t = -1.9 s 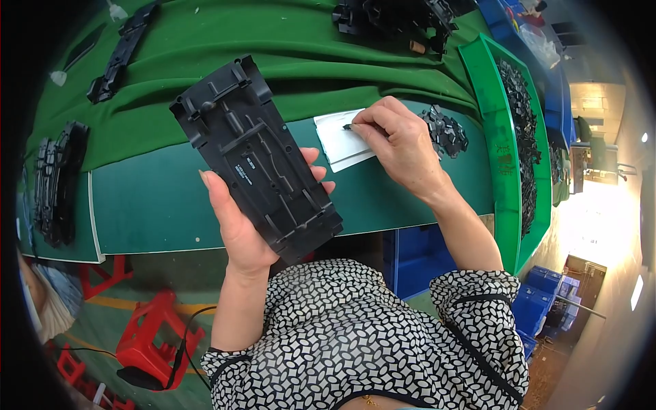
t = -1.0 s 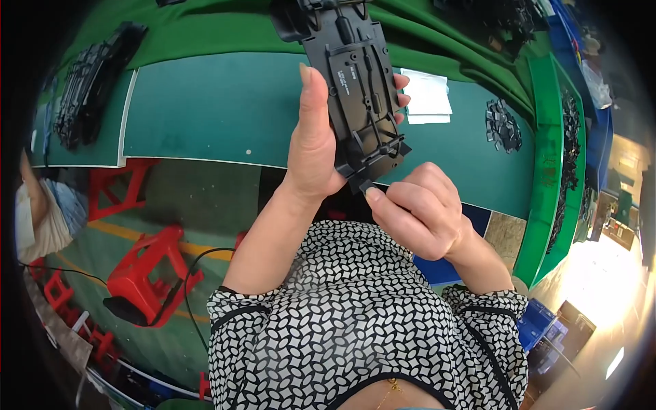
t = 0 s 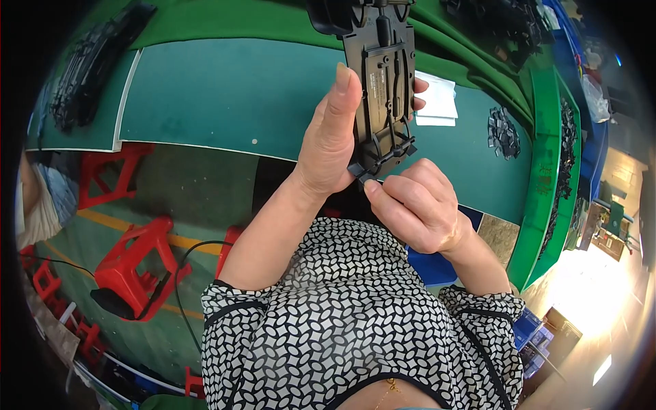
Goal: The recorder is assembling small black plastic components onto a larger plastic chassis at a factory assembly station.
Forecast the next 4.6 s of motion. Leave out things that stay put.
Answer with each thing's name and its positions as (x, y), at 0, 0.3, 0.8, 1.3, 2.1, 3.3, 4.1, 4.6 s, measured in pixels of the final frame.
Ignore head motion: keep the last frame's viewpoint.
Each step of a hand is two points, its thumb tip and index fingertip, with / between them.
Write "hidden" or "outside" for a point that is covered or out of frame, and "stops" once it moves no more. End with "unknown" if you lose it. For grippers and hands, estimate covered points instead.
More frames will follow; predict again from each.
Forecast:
black plastic car chassis: (385, 84) (388, 87) (385, 90) (385, 83) (341, 91) outside outside outside
left hand: (331, 63)/(407, 74) (339, 73)/(408, 77) (334, 75)/(405, 77) (331, 70)/(405, 72) (285, 72)/(372, 70) (294, 63)/(356, 47) (310, 64)/(370, 51) (329, 70)/(382, 59)
right hand: (380, 199)/(379, 188) (378, 199)/(376, 188) (384, 202)/(373, 184) (380, 193)/(372, 176) (402, 174)/(396, 164) (521, 24)/(509, 22) (510, 6)/(499, 11) outside

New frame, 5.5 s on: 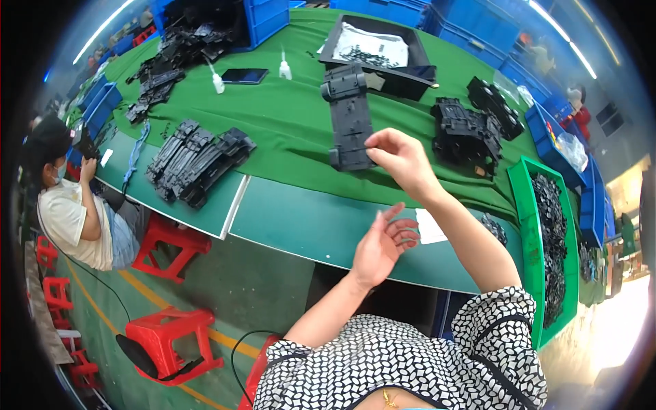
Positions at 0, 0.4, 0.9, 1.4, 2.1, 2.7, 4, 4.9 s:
black plastic car chassis: (351, 118) (371, 207) (375, 218) (373, 228) (421, 254) (392, 220) stops
small black plastic tab: hidden hidden hidden hidden hidden (481, 244) (442, 220) (433, 217)
left hand: (373, 213)/(401, 205) (354, 205)/(389, 186) (338, 214)/(402, 200) (372, 217)/(403, 202) (392, 244)/(417, 233) (374, 219)/(390, 199) (376, 218)/(398, 206) (375, 217)/(397, 205)
right hand: (371, 153)/(371, 148) (391, 298)/(385, 286) (407, 269)/(411, 249) (419, 253)/(416, 237) (441, 202)/(432, 191) (482, 250)/(484, 246) (448, 224)/(448, 217) (438, 220)/(438, 217)

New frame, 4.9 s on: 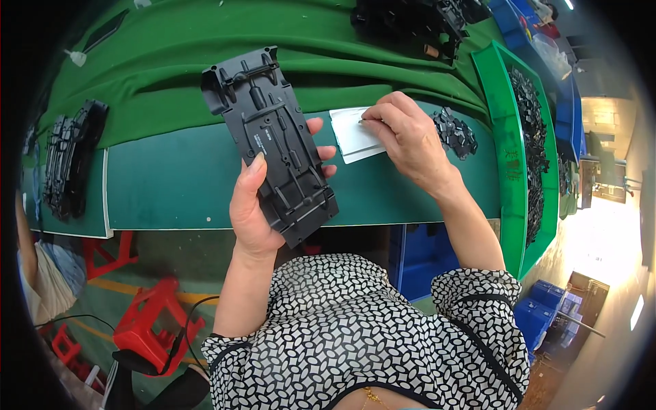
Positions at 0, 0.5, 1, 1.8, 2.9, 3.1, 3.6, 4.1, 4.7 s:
black plastic car chassis: (273, 146) (271, 145) (268, 146) (265, 146) (262, 151) (261, 151) (257, 152) (256, 161) (252, 170)
small black plastic tab: (362, 122) (365, 120) (359, 123) (364, 200) (332, 208) (330, 207) (329, 210) (332, 223) (323, 219)
right hand: (371, 125)/(371, 120) (379, 123)/(379, 117) (372, 126)/(374, 119) (382, 205)/(380, 197) (350, 223)/(347, 217) (348, 224)/(345, 217) (349, 227)/(342, 215) (343, 227)/(338, 238) (331, 225)/(327, 243)

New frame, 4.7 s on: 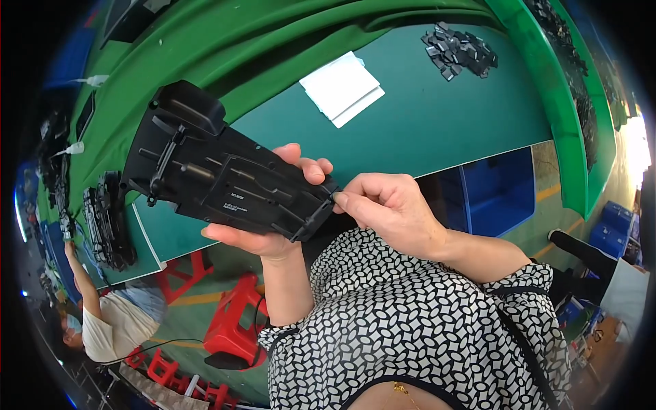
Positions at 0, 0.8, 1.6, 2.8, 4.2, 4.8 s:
black plastic car chassis: (231, 179) (233, 162) (243, 153) (245, 147) stops
small black plastic tab: hidden hidden (496, 62) (413, 102) (344, 73) (343, 77)
left hand: (199, 240)/(236, 149) (187, 188)/(210, 127) (194, 181)/(224, 119) (197, 184)/(238, 113) (199, 178)/(251, 107) unknown
right hand: (343, 199)/(347, 218) (478, 99)/(474, 92) (498, 71)/(500, 66) (423, 100)/(419, 100) (358, 72)/(357, 63) (358, 78)/(358, 70)

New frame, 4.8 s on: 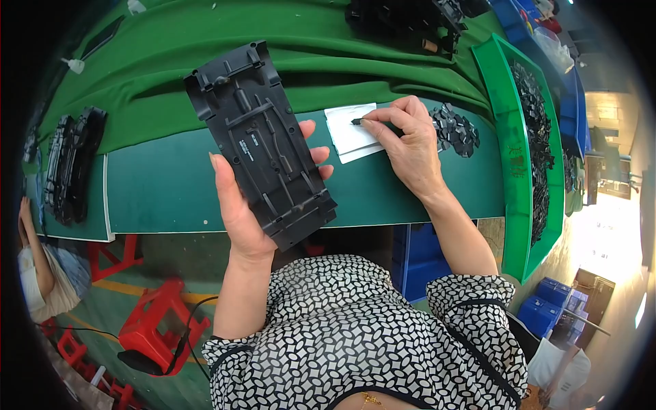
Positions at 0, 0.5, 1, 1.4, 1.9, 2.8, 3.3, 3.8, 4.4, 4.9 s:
black plastic car chassis: (262, 147) (262, 147) (262, 147) (275, 137) (294, 133) (302, 130) (297, 129) (296, 129) (281, 143) (257, 144)
small black plastic tab: (357, 121) (359, 120) (357, 123) (363, 170) (296, 235) (290, 232) (289, 231) (288, 230) hidden hidden
right hand: (369, 127)/(371, 121) (372, 126)/(375, 121) (372, 128)/(375, 123) (375, 182)/(376, 171) (323, 240)/(304, 240) (318, 237)/(298, 232) (318, 237)/(296, 227) (315, 237)/(295, 227) (342, 208)/(343, 185) (323, 215)/(313, 185)

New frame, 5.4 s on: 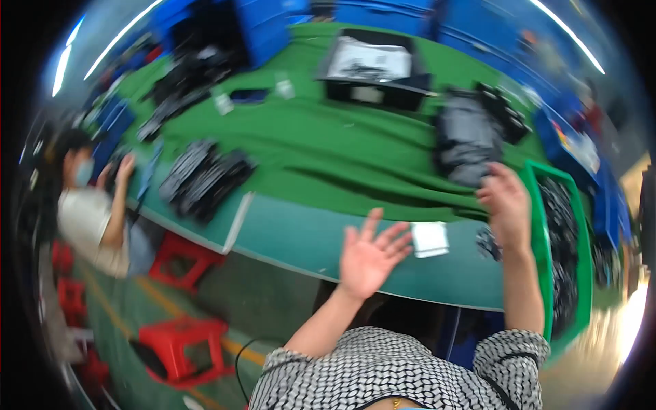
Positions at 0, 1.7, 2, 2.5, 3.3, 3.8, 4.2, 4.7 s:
black plastic car chassis: hidden (191, 165) (194, 162) (206, 146) (355, 243) (345, 249) (351, 253) (379, 303)
small black plastic tab: hidden (509, 251) (507, 250) (486, 262) (430, 289) (376, 296) (391, 297) hidden
left hand: (347, 226)/(380, 210) (202, 172)/(202, 162) (202, 173)/(199, 163) (200, 153)/(193, 148) (341, 235)/(364, 230) (355, 242)/(361, 244) (358, 246)/(367, 257) (385, 307)/(393, 326)
right hand: (487, 182)/(486, 168) (514, 255)/(515, 251) (507, 255)/(509, 251) (523, 258)/(524, 254) (436, 292)/(436, 288) (387, 298)/(381, 296) (400, 299)/(394, 295) (437, 280)/(433, 277)

